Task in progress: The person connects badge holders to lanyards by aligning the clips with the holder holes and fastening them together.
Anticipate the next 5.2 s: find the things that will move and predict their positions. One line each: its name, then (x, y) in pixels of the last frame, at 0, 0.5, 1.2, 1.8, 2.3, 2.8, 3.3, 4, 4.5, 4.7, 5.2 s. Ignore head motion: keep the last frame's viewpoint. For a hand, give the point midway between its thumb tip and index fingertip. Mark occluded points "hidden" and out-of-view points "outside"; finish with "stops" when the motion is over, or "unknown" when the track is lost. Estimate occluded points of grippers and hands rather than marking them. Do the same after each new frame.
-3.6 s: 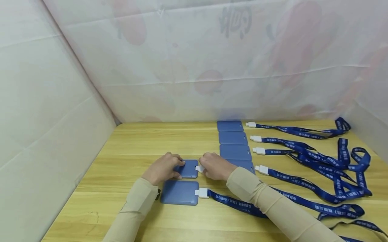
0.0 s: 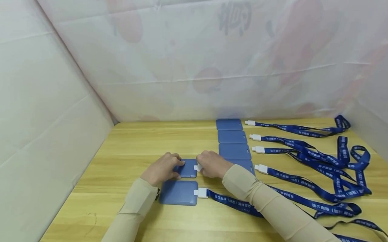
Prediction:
blue lanyard with white clip: (293, 197) (293, 198) (294, 197) (303, 201) (235, 176) (267, 186) stops
left hand: (183, 173) (184, 173) (184, 173) (184, 173) (188, 170) (193, 166) (195, 163) (200, 164) (205, 163) (208, 163) (212, 163)
right hand: (204, 170) (204, 172) (203, 173) (206, 174) (211, 172) (214, 168) (220, 166) (226, 167) (236, 164) (239, 164) (242, 163)

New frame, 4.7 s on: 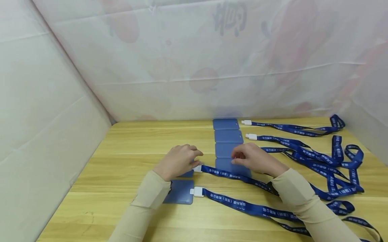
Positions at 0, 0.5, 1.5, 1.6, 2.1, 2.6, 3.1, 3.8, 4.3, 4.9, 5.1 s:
blue lanyard with white clip: (322, 196) (322, 196) (322, 196) (322, 196) (322, 196) (322, 196) (322, 196) (338, 189) stops
left hand: (204, 162) (208, 162) (221, 163) (221, 163) (225, 162) (227, 163) (228, 165) (229, 170) stops
right hand: (235, 163) (237, 162) (244, 164) (246, 164) (252, 164) (257, 165) (257, 163) (260, 165) (262, 172) stops

